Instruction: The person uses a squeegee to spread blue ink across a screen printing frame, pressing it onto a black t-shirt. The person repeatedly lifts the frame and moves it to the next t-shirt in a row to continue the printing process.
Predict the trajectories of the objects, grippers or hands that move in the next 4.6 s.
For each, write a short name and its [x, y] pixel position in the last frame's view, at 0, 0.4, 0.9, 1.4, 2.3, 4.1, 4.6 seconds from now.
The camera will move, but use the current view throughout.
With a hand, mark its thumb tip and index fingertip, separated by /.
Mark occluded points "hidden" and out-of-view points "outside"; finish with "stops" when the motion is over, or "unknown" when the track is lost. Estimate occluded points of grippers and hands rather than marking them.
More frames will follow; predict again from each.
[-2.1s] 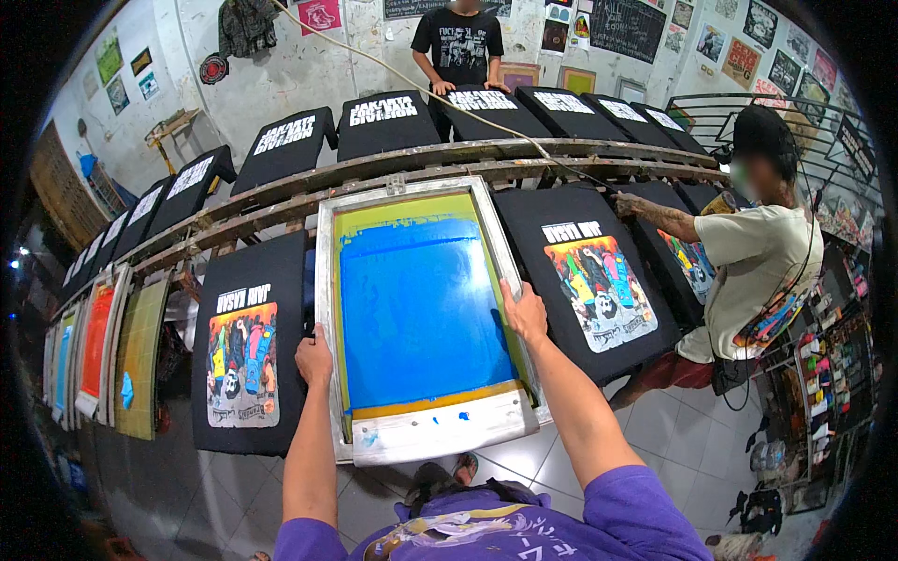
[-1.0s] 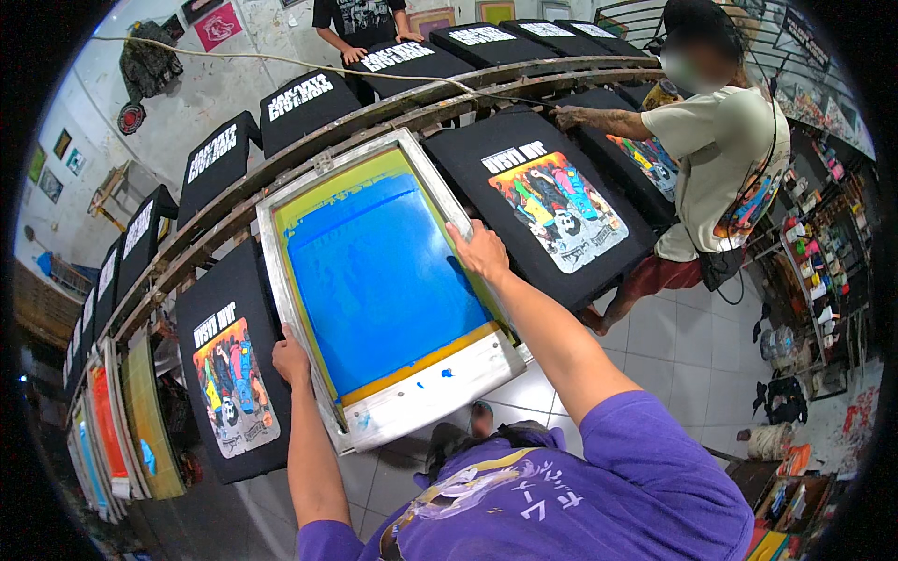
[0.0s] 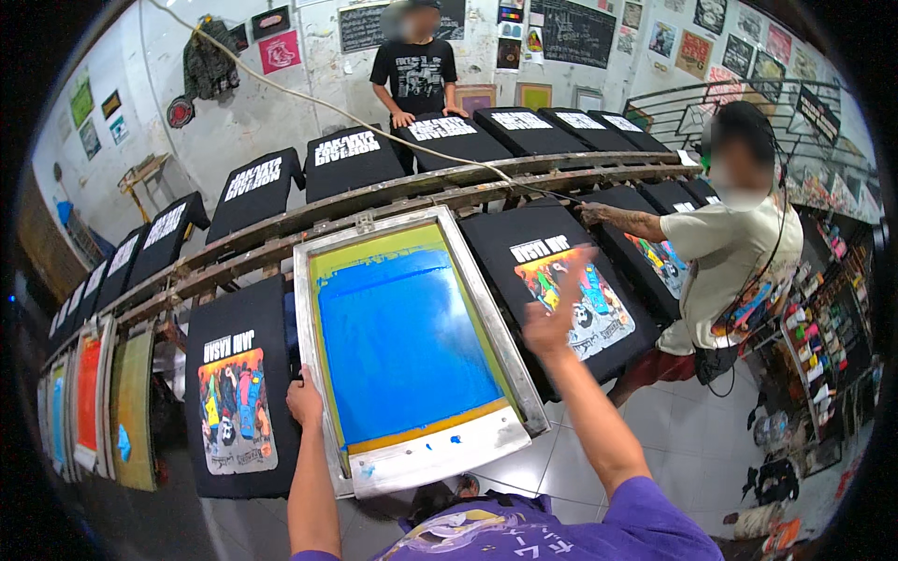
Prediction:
screen printing frame with blue ink: [406, 341] [412, 343] [417, 344] [409, 346] [368, 454] [498, 454] [505, 392]
metal squeegee with orange blade: [438, 449] [438, 449] [438, 449] [438, 449] outside outside [559, 495]
left hand: [304, 366]/[308, 388] [308, 365]/[313, 387] [313, 368]/[320, 389] [310, 382]/[317, 404] outside/[297, 560] [409, 544]/[384, 531] [431, 460]/[412, 448]
right hand: [533, 297]/[578, 255] [751, 142]/[712, 148] [510, 332]/[526, 323] [506, 335]/[518, 337] [526, 451]/[514, 439] [646, 442]/[629, 443] [629, 355]/[618, 366]

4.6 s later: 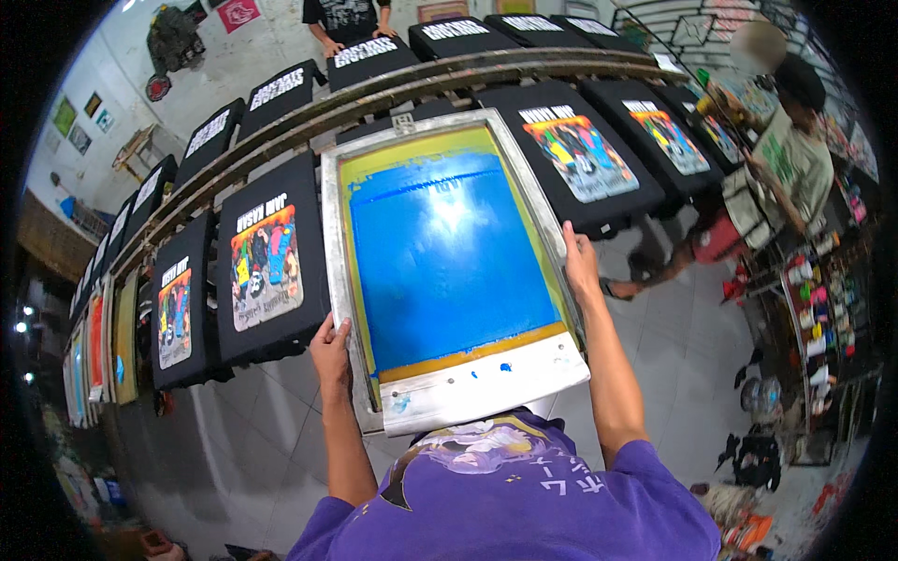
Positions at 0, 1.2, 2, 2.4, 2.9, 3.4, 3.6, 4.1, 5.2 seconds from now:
screen printing frame with blue ink: [449, 264] [429, 220] [413, 222] stops
metal squeegee with orange blade: [481, 379] [466, 304] [455, 286] [446, 274] [440, 284] [426, 261] [400, 188] [391, 174] [420, 269]
left hand: [346, 321]/[336, 310] [353, 256]/[341, 254] [394, 262]/[376, 252] [391, 295]/[389, 268] [376, 308]/[379, 282] [354, 279]/[359, 255] [338, 204]/[341, 190] [338, 189]/[341, 176] [356, 281]/[362, 263]
right hand: [566, 224]/[564, 240] [524, 168]/[522, 183] [524, 275]/[507, 260] [506, 250]/[500, 238] [499, 250]/[497, 247] [486, 227]/[475, 219] [455, 159]/[445, 157] [444, 146]/[438, 144] [468, 230]/[466, 226]

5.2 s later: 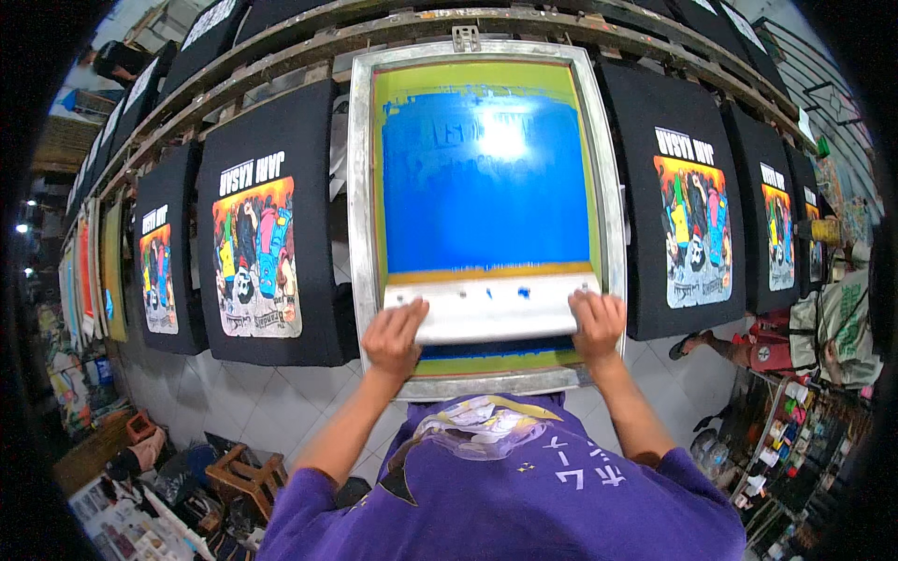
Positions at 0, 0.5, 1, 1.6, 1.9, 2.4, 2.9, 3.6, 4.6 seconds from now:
screen printing frame with blue ink: [484, 210] [484, 210] [484, 210] [475, 209] [478, 203] [519, 185] [661, 268] [641, 262] [472, 168]
metal squeegee with orange blade: [491, 304] [465, 89] [480, 358] [481, 348] [488, 344] [506, 358] [590, 414] [576, 410] [473, 325]
left hand: [408, 322]/[423, 302] [397, 111]/[382, 88] [403, 397]/[419, 369] [355, 349]/[360, 353] [345, 312]/[359, 320] [375, 324]/[369, 310] [521, 374]/[505, 336] [499, 364]/[487, 331] [350, 285]/[346, 283]
right hand: [576, 302]/[576, 294] [554, 109]/[556, 82] [565, 375]/[551, 359] [611, 312]/[618, 299] [631, 263]/[620, 257] [674, 270]/[662, 262] [736, 393]/[722, 382] [730, 383]/[715, 371] [615, 212]/[612, 243]

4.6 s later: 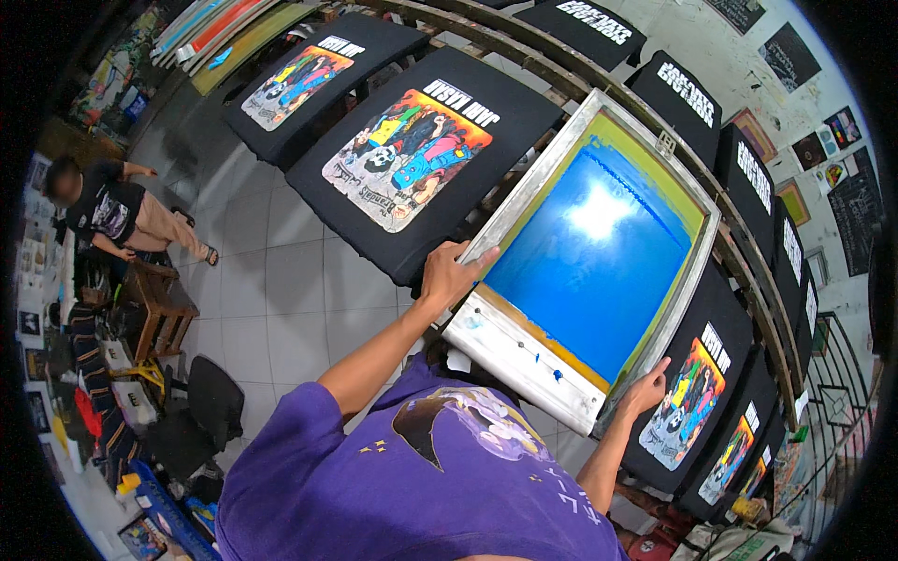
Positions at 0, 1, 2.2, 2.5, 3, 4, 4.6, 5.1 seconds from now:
left hand: [494, 254]/[476, 250] [493, 208]/[489, 207] [498, 202]/[480, 218] [497, 200]/[478, 214] stops
right hand: [668, 358]/[645, 379] [659, 318]/[665, 322] [662, 320]/[652, 326] stops

